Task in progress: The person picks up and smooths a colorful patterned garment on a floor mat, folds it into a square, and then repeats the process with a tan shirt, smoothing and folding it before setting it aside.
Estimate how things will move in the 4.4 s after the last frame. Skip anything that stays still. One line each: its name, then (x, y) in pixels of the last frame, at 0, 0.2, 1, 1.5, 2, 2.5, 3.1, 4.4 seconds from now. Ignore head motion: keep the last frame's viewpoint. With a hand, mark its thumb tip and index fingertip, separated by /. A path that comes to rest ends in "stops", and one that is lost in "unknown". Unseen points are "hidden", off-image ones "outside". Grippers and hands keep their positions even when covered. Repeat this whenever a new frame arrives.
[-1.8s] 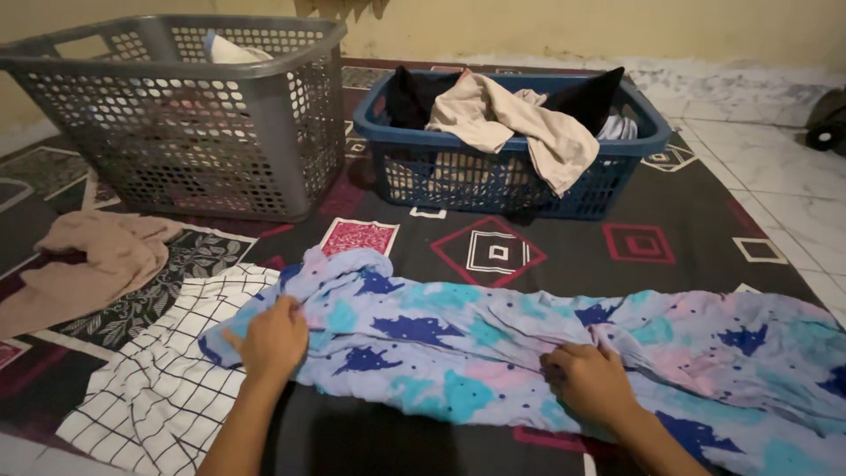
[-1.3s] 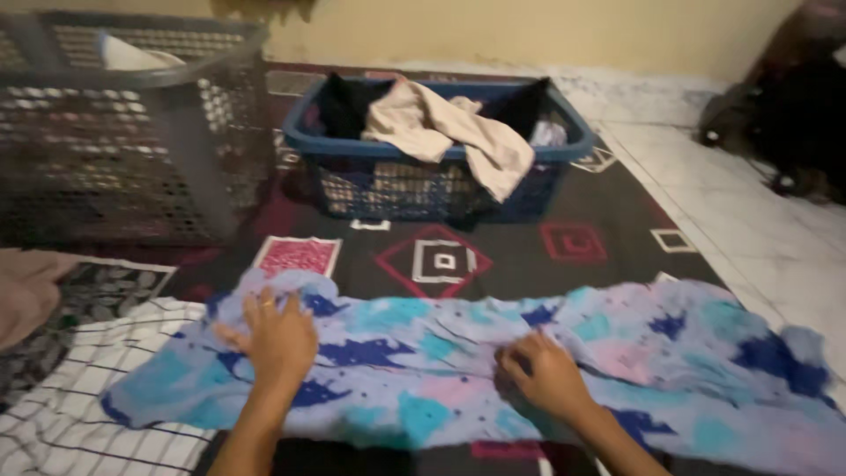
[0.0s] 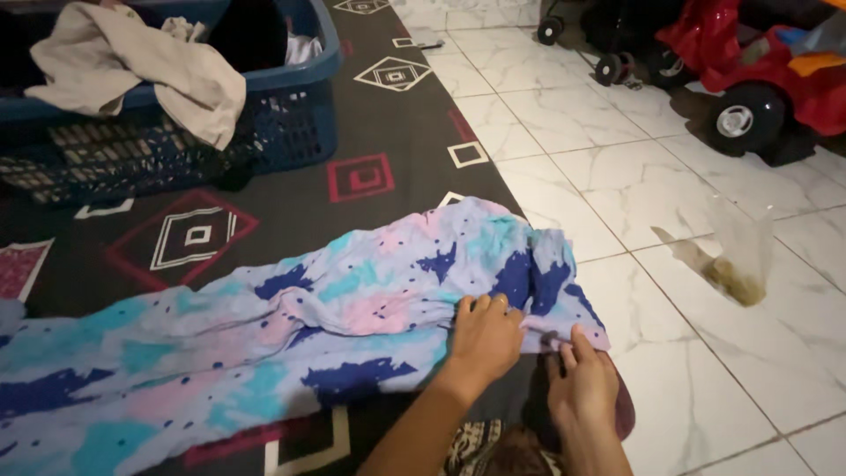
lavender dress with blue, teal and pink pattern: (284, 337) (282, 325) (140, 352) (99, 387) (59, 393) (63, 401) (49, 400) (22, 410)
left hand: (528, 331)/(518, 319) (523, 316)/(522, 303) (154, 325)/(253, 318) (192, 377)/(221, 368) (114, 331)/(180, 320) (64, 347)/(74, 347) (73, 349)/outside (150, 475)/(151, 383)
right hand: (581, 330)/(577, 328) (586, 294)/(561, 298) (263, 356)/(284, 288) (290, 286)/(288, 242) (151, 318)/(127, 287) (251, 293)/(261, 272) (281, 326)/(291, 298) (300, 392)/(265, 359)

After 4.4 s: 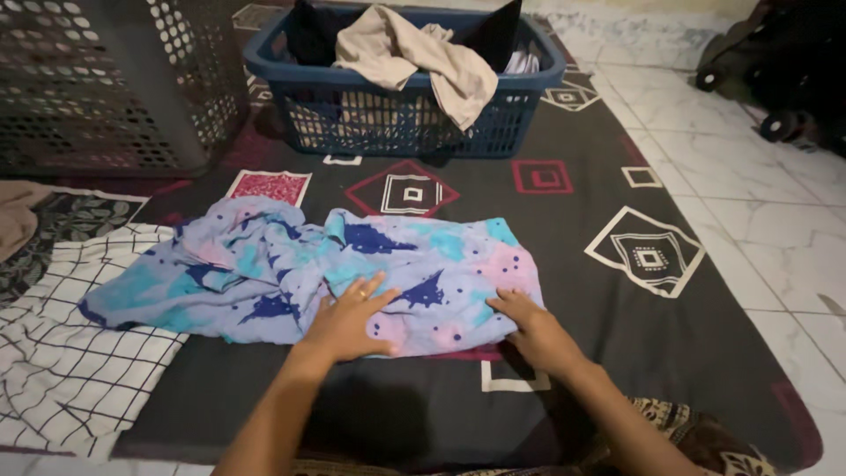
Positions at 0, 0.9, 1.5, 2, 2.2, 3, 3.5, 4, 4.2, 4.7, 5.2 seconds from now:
lavender dress with blue, teal and pink pattern: (330, 280) (332, 275) (339, 275) (340, 288) (340, 283) (493, 284) (468, 284) (421, 283) (404, 280) (402, 294) (431, 241)
left hand: (390, 355)/(397, 290) (349, 295)/(363, 273) (401, 224)/(384, 216) (389, 248)/(373, 227) (388, 255)/(378, 229) (547, 284)/(525, 254) (464, 231)/(488, 241) (389, 248)/(412, 248) (325, 272)/(338, 266) (411, 283)/(400, 251) (378, 221)/(397, 240)
right hand: (512, 327)/(491, 293) (529, 315)/(486, 287) (496, 222)/(496, 218) (500, 227)/(514, 223) (513, 257)/(531, 272) (689, 252)/(678, 228) (557, 222)/(561, 193) (453, 255)/(457, 226) (406, 279)/(406, 248) (467, 279)/(487, 275) (485, 224)/(477, 195)

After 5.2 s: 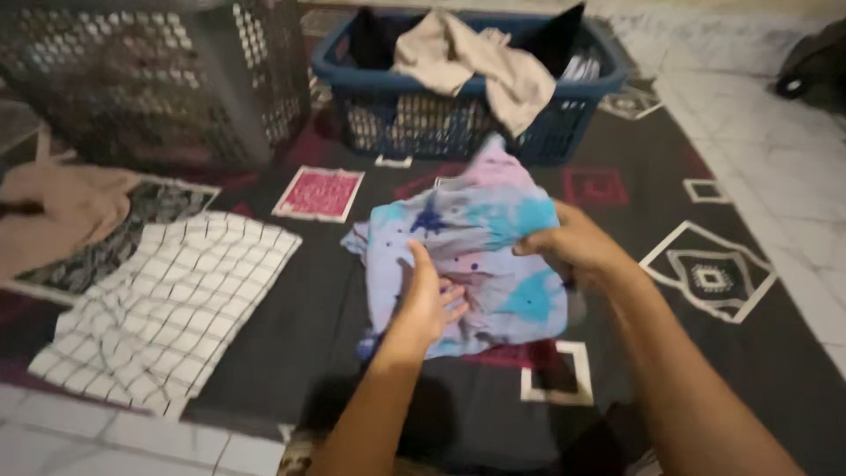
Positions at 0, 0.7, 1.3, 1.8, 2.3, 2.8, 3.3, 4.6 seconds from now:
lavender dress with blue, teal and pink pattern: (463, 262) (500, 286) (503, 314) (509, 318) (498, 283) (490, 288) (485, 315) (492, 301)
left hand: (411, 240)/(428, 258) (439, 310)/(416, 304) (451, 390)/(455, 377) (448, 265)/(441, 296) (399, 261)/(397, 250) (420, 239)/(404, 215) (411, 288)/(410, 306) (573, 352)/(558, 301)
right hand: (519, 247)/(511, 217) (520, 380)/(519, 340) (604, 354)/(598, 357) (580, 282)/(575, 268) (568, 240)/(554, 192) (546, 259)/(523, 226) (552, 264)/(543, 281) (544, 250)/(531, 238)

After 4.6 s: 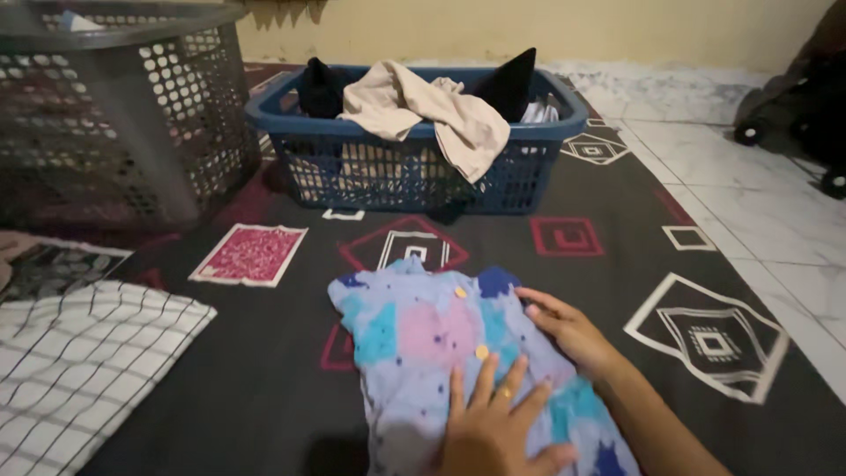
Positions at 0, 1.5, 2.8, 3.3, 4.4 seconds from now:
lavender dress with blue, teal and pink pattern: (469, 377) (455, 336) outside (230, 388) outside
left hand: (573, 453)/(549, 381) (451, 320)/(433, 290) (401, 410)/(435, 410) (204, 345)/(237, 316) outside
right hand: (530, 310)/(515, 295) (467, 312)/(482, 285) (583, 393)/(557, 369) (450, 255)/(425, 246) (88, 244)/(73, 258)

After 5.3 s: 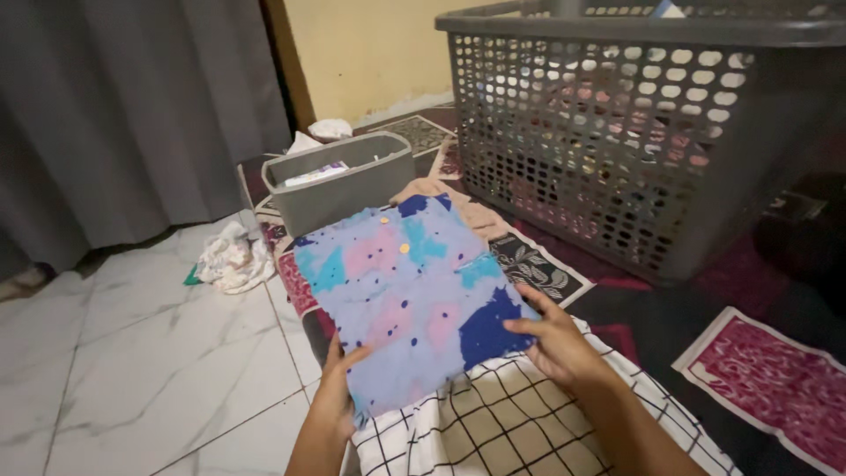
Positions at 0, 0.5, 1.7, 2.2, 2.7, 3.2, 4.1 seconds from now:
lavender dress with blue, teal and pink pattern: (410, 297) (419, 311) outside stops
left hand: (366, 345)/(348, 322) (398, 387)/(341, 373) outside/(760, 421) unknown
right hand: (512, 321)/(512, 290) (535, 352)/(555, 317) outside unknown

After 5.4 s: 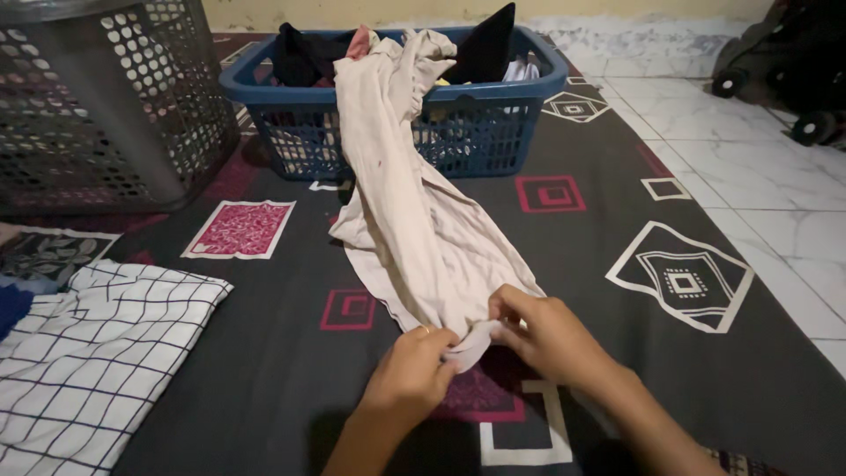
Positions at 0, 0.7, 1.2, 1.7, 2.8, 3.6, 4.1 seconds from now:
light tan shirt: (416, 212) (411, 214) (408, 210) (416, 223) (425, 232) (524, 335) (526, 334)
left hand: (454, 365)/(457, 348) (391, 290)/(399, 298) (427, 329)/(400, 295) (521, 357)/(500, 321) (444, 322)/(449, 284) (534, 318)/(486, 303) (500, 304)/(486, 290)
right hand: (495, 337)/(500, 318) (454, 394)/(434, 386) (509, 361)/(492, 342) (496, 307)/(489, 275) (506, 269)/(457, 278) (545, 234)/(506, 231) (547, 240)/(517, 236)

